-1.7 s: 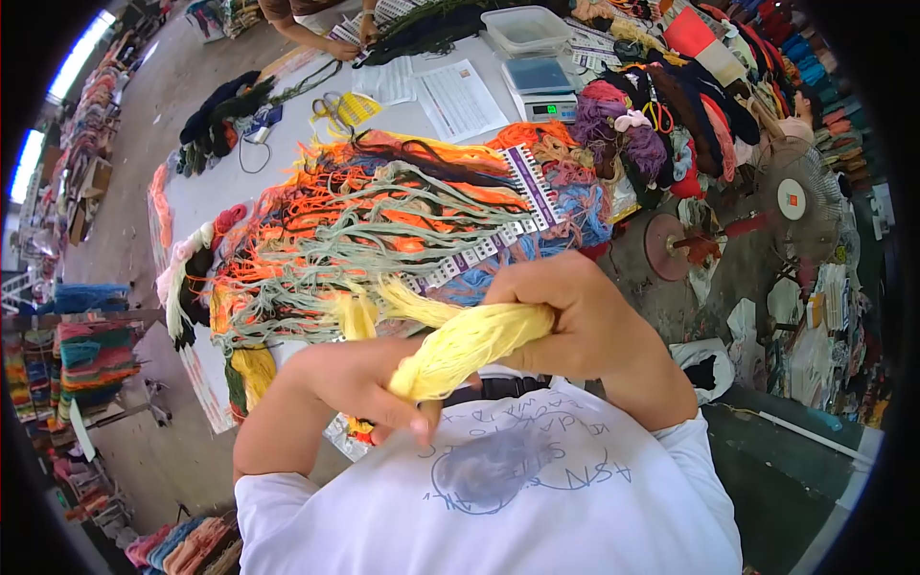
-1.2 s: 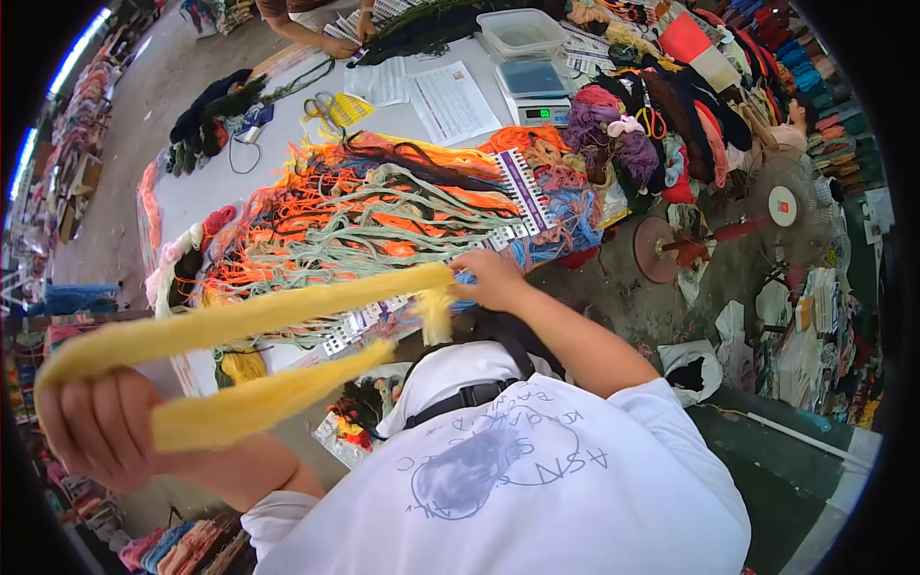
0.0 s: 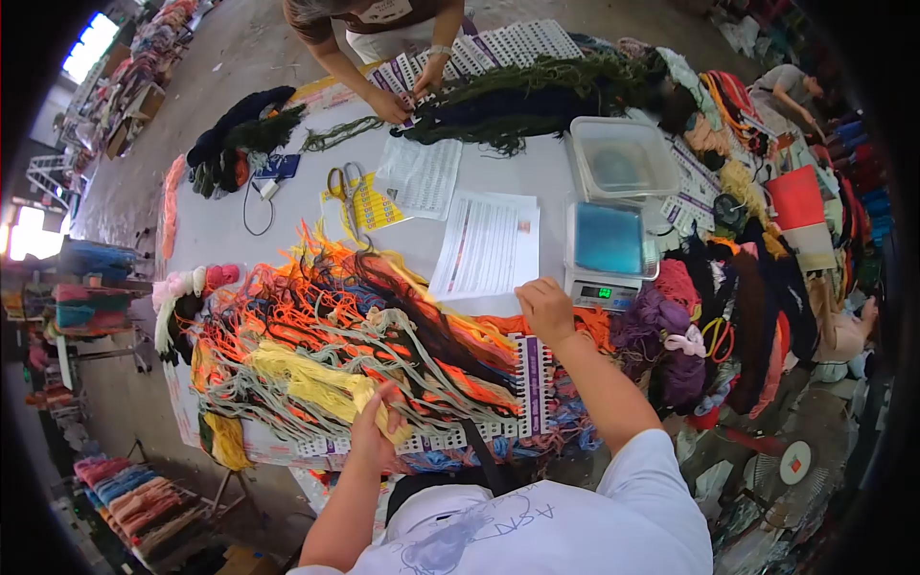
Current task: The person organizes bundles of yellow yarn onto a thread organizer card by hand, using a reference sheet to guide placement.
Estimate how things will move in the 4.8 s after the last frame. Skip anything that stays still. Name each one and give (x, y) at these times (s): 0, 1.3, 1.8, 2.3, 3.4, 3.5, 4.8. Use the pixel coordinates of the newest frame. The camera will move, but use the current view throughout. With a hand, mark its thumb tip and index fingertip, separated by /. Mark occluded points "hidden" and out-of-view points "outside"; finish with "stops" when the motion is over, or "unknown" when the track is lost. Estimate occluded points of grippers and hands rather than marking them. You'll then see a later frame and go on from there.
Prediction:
pale yellow yarn bundle: (328, 388) outside outside (284, 511) (333, 395) (314, 382) (235, 511)
printed reference sheets: (487, 252) outside outside (434, 526) (477, 372) (486, 339) (497, 261)
left hand: (377, 396)/(392, 385) outside outside (357, 528)/(323, 505) (319, 348)/(328, 332) (270, 348)/(278, 333) (152, 538)/(153, 517)

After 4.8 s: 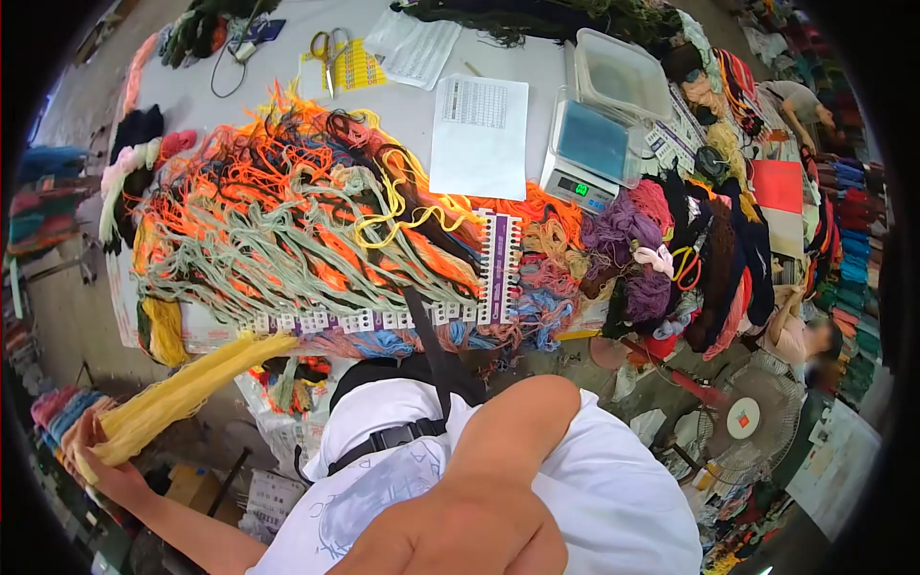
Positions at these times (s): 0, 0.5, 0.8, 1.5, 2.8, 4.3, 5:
pale yellow yarn bundle: (165, 400) (228, 407) (201, 460) (138, 517) (134, 516) (171, 424) (223, 336)
pale yellow yarn strand: hidden hidden hidden hidden (147, 519) (533, 307) (273, 309)
left hand: (78, 448)/(79, 419) (200, 416)/(226, 371) (181, 455)/(206, 425) (148, 535)/(124, 494) (149, 538)/(116, 491) (135, 440)/(137, 435) (238, 334)/(238, 334)
right hand: outside (245, 434)/(246, 412) (226, 461)/(225, 455) (167, 522)/(166, 514) (160, 530)/(158, 525) (619, 347)/(607, 327) (241, 327)/(246, 326)

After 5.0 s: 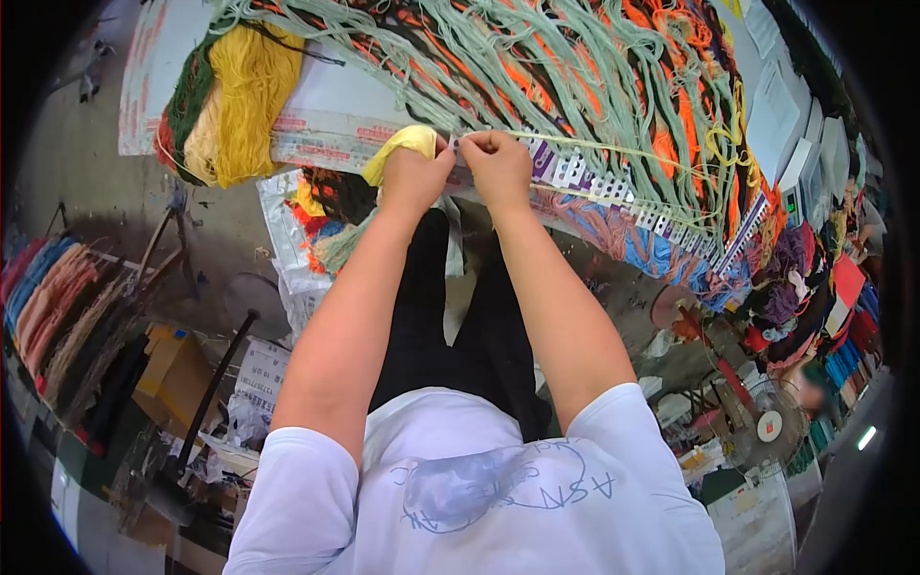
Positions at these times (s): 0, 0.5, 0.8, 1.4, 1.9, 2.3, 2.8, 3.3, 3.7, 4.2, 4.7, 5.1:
pale yellow yarn bundle: (402, 144) (408, 141) (344, 156) (256, 147) (248, 278) (289, 442) (298, 416) (228, 247) (172, 238) (408, 151) (417, 144) (390, 145)
white and purple thread organizer card: (510, 152) (502, 159) (493, 160) (498, 161) (528, 192) (528, 192) (528, 192) (528, 192) (528, 192) (518, 155) (517, 156) (501, 155)
pale yellow yarn strand: (575, 144) (559, 143) (418, 142) (375, 125) (366, 117) (358, 109) stops
pale yellow yarn strand: hidden hidden hidden hidden hidden (378, 446) (398, 426) (649, 310) (749, 306) (591, 170) (585, 167) (466, 152)
left hand: (449, 151)/(444, 150) (450, 146)/(450, 149) (348, 128)/(357, 126) (258, 101)/(252, 106) (153, 234)/(331, 143) (251, 420)/(432, 346) (289, 424)/(427, 328) (103, 273)/(114, 218) (146, 240)/(156, 193) (461, 153)/(462, 148) (465, 148)/(464, 152) (410, 137)/(416, 130)
right hand: (465, 141)/(470, 143) (465, 162)/(463, 149) (492, 157)/(492, 146) (494, 149)/(495, 141) (372, 250)/(375, 207) (389, 465)/(359, 393) (433, 459)/(409, 429) (791, 303)/(785, 318) (770, 316)/(771, 301) (486, 155)/(488, 156) (493, 173)/(491, 157) (512, 158)/(517, 153)

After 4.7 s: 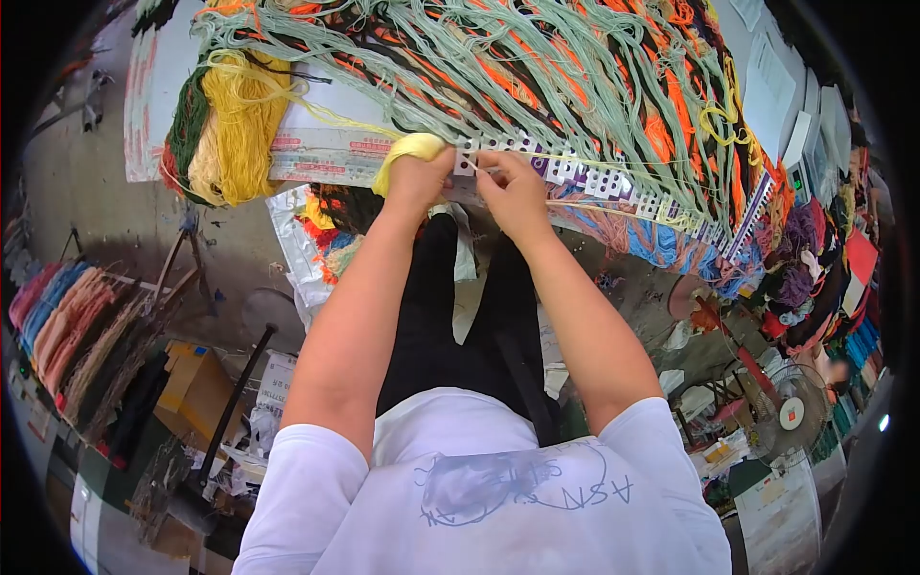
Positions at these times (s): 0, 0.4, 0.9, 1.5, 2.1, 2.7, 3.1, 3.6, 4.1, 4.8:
pale yellow yarn bundle: (407, 152) (374, 157) (292, 147) (274, 353) (351, 528) (271, 466) (283, 220) (294, 177) (350, 156) (377, 133)
white and purple thread organizer card: (503, 155) (484, 156) (484, 160) hidden hidden hidden (510, 162) (510, 162) (528, 156) (527, 166)
pale yellow yarn strand: (575, 160) (450, 156) (390, 139) hidden hidden hidden hidden hidden hidden hidden
pale yellow yarn strand: hidden hidden hidden hidden (404, 540) (444, 504) (673, 279) (666, 216) (581, 162) (508, 157)
left hand: (454, 152)/(454, 157) (393, 147)/(398, 140) (300, 114)/(295, 118) (202, 296)/(431, 186) (297, 567)/(552, 455) (284, 487)/(457, 452) (94, 258)/(103, 206) (428, 152)/(439, 144) (488, 154)/(488, 152) (498, 159)/(501, 143)
right hand: (483, 174)/(479, 159) (498, 158)/(502, 153) (496, 155)/(497, 144) (372, 319)/(366, 269) (463, 570)/(426, 522) (516, 527)/(484, 514) (790, 302)/(789, 291) (602, 176)/(594, 168) (500, 163)/(503, 158) (519, 165)/(525, 153)

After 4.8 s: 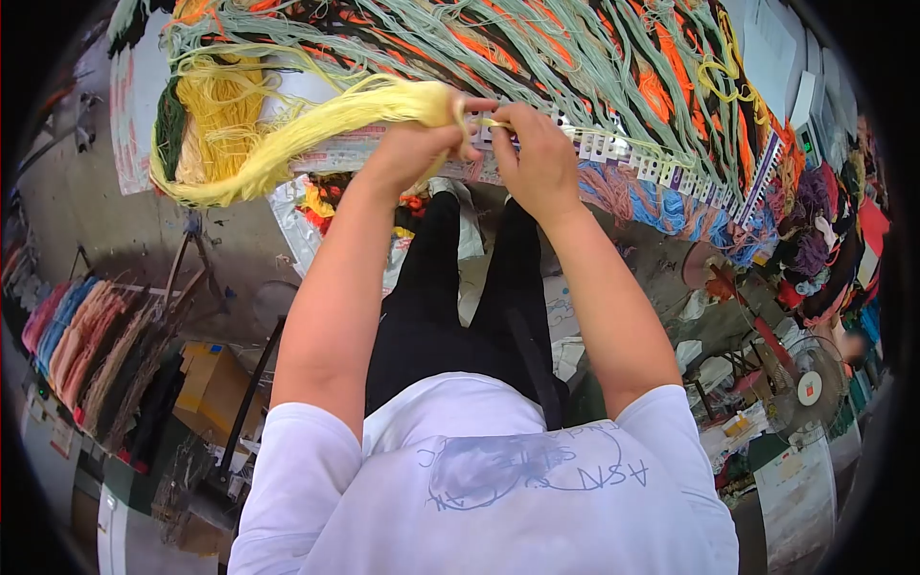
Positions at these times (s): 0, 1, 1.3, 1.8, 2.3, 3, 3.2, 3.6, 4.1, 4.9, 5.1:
pale yellow yarn bundle: (345, 115) (322, 556) outside outside outside outside outside (235, 193) (330, 123) (356, 113) (362, 113)
white and purple thread organizer card: (510, 132) hidden hidden hidden hidden hidden (532, 137) stops
pale yellow yarn strand: hidden hidden outside outside outside outside outside (704, 260) (646, 134) (580, 118) (576, 125)
left hand: (475, 126)/(479, 110) outside/(628, 469) unknown
right hand: (500, 131)/(504, 118) (445, 513)/(436, 463) outside outside outside outside outside (802, 323)/(804, 314) (560, 111)/(556, 109) (501, 133)/(499, 126) (506, 136)/(505, 121)

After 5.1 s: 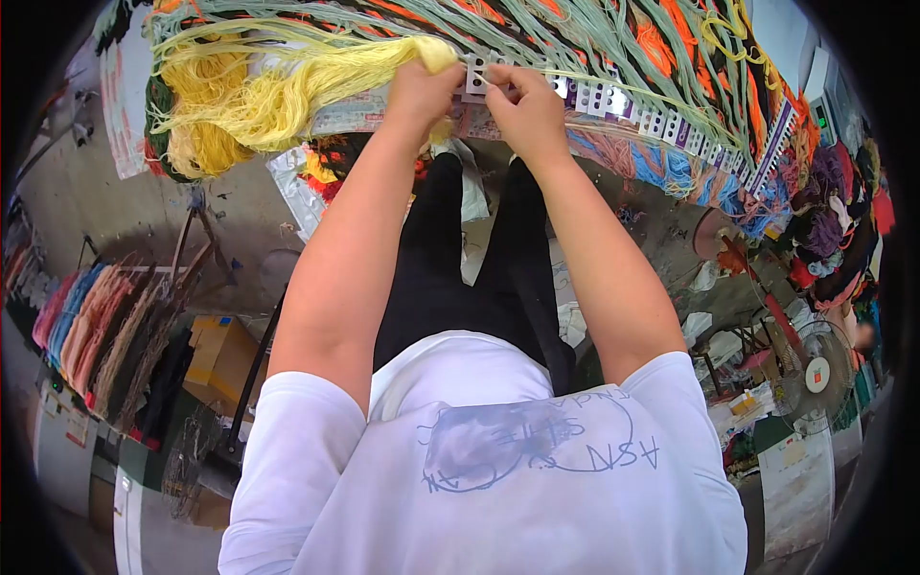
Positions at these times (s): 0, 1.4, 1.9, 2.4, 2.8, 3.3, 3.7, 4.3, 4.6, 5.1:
pale yellow yarn bundle: (342, 75) (189, 475) outside hidden hidden hidden hidden outside (180, 179) (218, 85)
white and purple thread organizer card: (517, 82) (498, 81) stops
pale yellow yarn strand: hidden hidden hidden hidden hidden outside outside outside (693, 257) (730, 157)
left hand: (458, 67)/(457, 73) (137, 520)/(548, 137) unknown
right hand: (492, 88)/(491, 73) (349, 459)/(342, 329) outside outside outside outside outside outside (835, 295)/(830, 299) (737, 175)/(728, 156)

